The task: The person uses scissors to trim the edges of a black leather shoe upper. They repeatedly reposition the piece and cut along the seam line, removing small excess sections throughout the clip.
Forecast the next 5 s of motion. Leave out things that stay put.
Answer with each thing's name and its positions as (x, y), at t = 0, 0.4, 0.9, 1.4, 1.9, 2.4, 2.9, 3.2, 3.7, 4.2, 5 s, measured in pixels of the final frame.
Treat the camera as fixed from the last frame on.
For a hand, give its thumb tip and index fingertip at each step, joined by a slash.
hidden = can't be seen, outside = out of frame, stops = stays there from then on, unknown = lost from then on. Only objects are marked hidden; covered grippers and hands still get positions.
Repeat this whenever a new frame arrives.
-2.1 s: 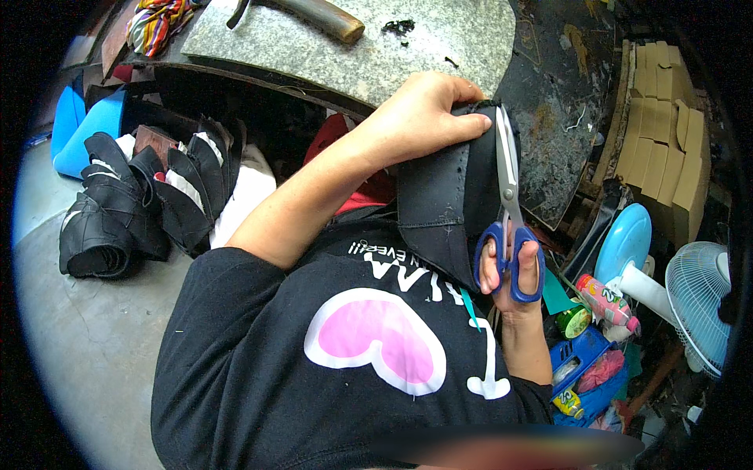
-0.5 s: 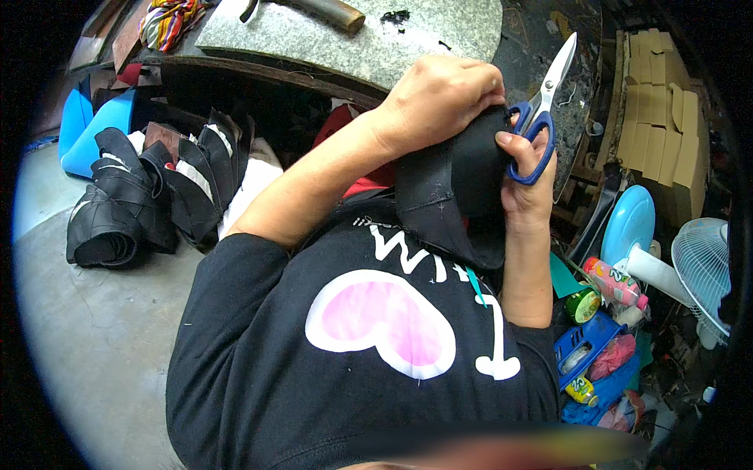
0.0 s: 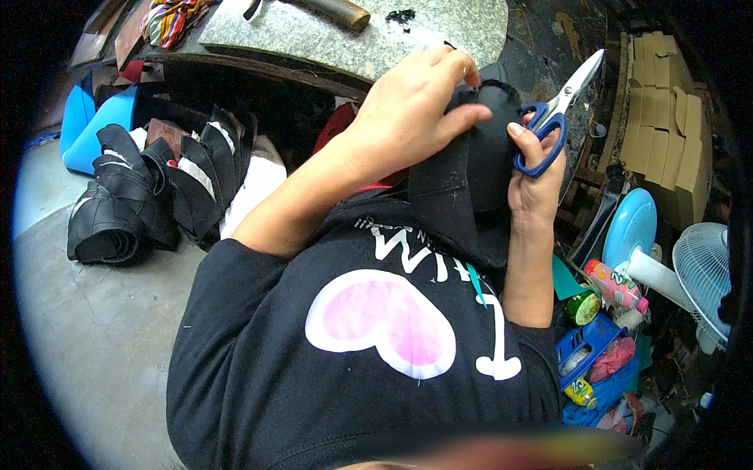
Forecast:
blue-handled scissors: (557, 109) (568, 90) (555, 78) (580, 83) (584, 79) (545, 95) (539, 88) (538, 61) (551, 34) (566, 57) (530, 195)
black leather shoe upper: (468, 170) (470, 168) (471, 164) (471, 165) (467, 155) (451, 177) (452, 177) (447, 156) (433, 137) (452, 145) (460, 175)
left hand: (473, 103)/(469, 76) (470, 116)/(472, 76) (478, 114)/(474, 78) (482, 106)/(473, 77) (479, 87)/(472, 67) (471, 109)/(444, 97) (454, 109)/(445, 96) (446, 80)/(438, 69) (477, 46)/(469, 38) (492, 59)/(481, 56) (519, 102)/(511, 94)
right hand: (512, 125)/(530, 112) (515, 109)/(543, 100) (514, 106)/(545, 96) (529, 109)/(557, 100) (533, 92)/(551, 86) (489, 136)/(508, 115) (482, 129)/(501, 109) (473, 110)/(502, 87) (484, 66)/(521, 54) (514, 83)/(538, 71) (555, 237)/(509, 228)

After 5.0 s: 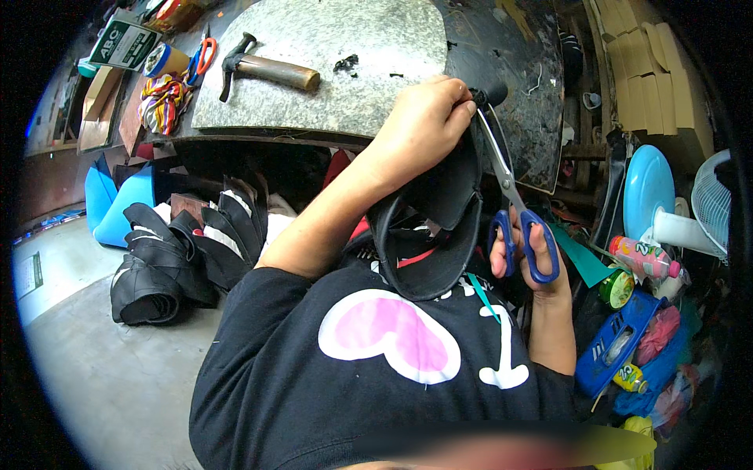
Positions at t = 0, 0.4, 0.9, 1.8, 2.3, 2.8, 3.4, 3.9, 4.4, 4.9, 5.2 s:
blue-handled scissors: (511, 194) (504, 183) (502, 179) (512, 180) (549, 130) (523, 91) (533, 202) (547, 263) (543, 256) (530, 254) (529, 253)
black leather shoe upper: (438, 194) (443, 192) (445, 192) (443, 191) (444, 187) (434, 193) (450, 192) (469, 197) (473, 190) stops
left hand: (472, 106)/(464, 101) (474, 108)/(465, 106) (470, 106)/(463, 105) (468, 109)/(462, 107) (469, 110)/(461, 107) (459, 131)/(439, 120) (485, 130)/(463, 121) (506, 134)/(492, 127) (511, 134)/(500, 125) stops
right hand: (542, 229)/(502, 232) (506, 213)/(498, 218) (491, 208)/(509, 209) (504, 209)/(513, 211) (527, 168)/(526, 157) (486, 131)/(499, 110) (556, 242)/(525, 235) (580, 285)/(537, 304) (571, 281)/(532, 295) (554, 280)/(515, 288) (553, 283)/(516, 286)

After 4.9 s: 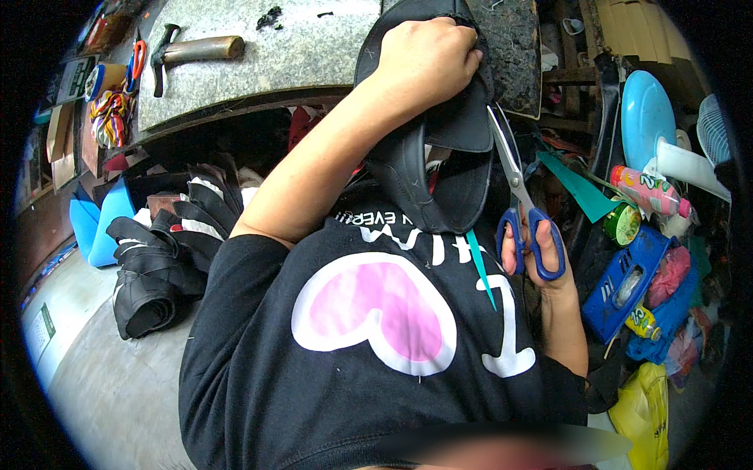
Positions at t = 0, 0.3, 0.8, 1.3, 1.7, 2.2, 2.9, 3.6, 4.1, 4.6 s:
blue-handled scissors: (520, 190) (519, 189) (519, 189) (507, 187) (522, 174) (469, 153) (502, 159) (539, 157) (517, 152) (516, 144)
black leather shoe upper: (438, 121) (437, 121) (435, 122) (433, 121) (443, 110) (372, 97) (391, 93) (482, 69) (498, 55) (496, 49)
left hand: (478, 55)/(462, 46) (477, 55)/(462, 46) (476, 55)/(460, 47) (474, 53)/(458, 45) (453, 17)/(442, 33) (447, 161)/(389, 106) (395, 131)/(399, 101) (465, 57)/(457, 49) stops
right hand: (552, 221)/(508, 230) (550, 225)/(510, 227) (556, 218)/(508, 228) (531, 230)/(501, 222) (552, 227)/(505, 197) (497, 200)/(454, 177) (544, 249)/(480, 208) (584, 210)/(508, 203) (568, 191)/(498, 201) (566, 181)/(500, 200)

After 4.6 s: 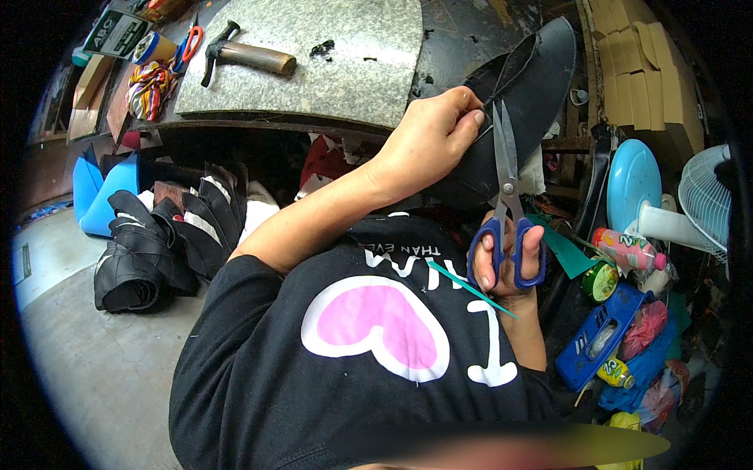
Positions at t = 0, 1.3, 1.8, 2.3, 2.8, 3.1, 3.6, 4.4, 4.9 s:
blue-handled scissors: (508, 196) (543, 128) (535, 126) (542, 155) (514, 235) (514, 236) (513, 234) (516, 234) (504, 221)
black leather shoe upper: (504, 115) (468, 101) (478, 105) (485, 112) (486, 118) (486, 117) (487, 117) (486, 118) (480, 112)
left hand: (480, 116)/(475, 113) (481, 151)/(491, 121) (488, 142)/(487, 118) (501, 142)/(490, 135) (504, 152)/(487, 146) (501, 151)/(487, 147) (503, 151)/(488, 146) (503, 152)/(489, 147) (497, 152)/(493, 148)
right hand: (547, 229)/(489, 243) (494, 152)/(507, 130) (486, 156)/(506, 127) (517, 185)/(510, 175) (545, 272)/(490, 270) (543, 275)/(485, 269) (544, 271)/(486, 269) (549, 270)/(491, 271) (527, 255)/(474, 255)

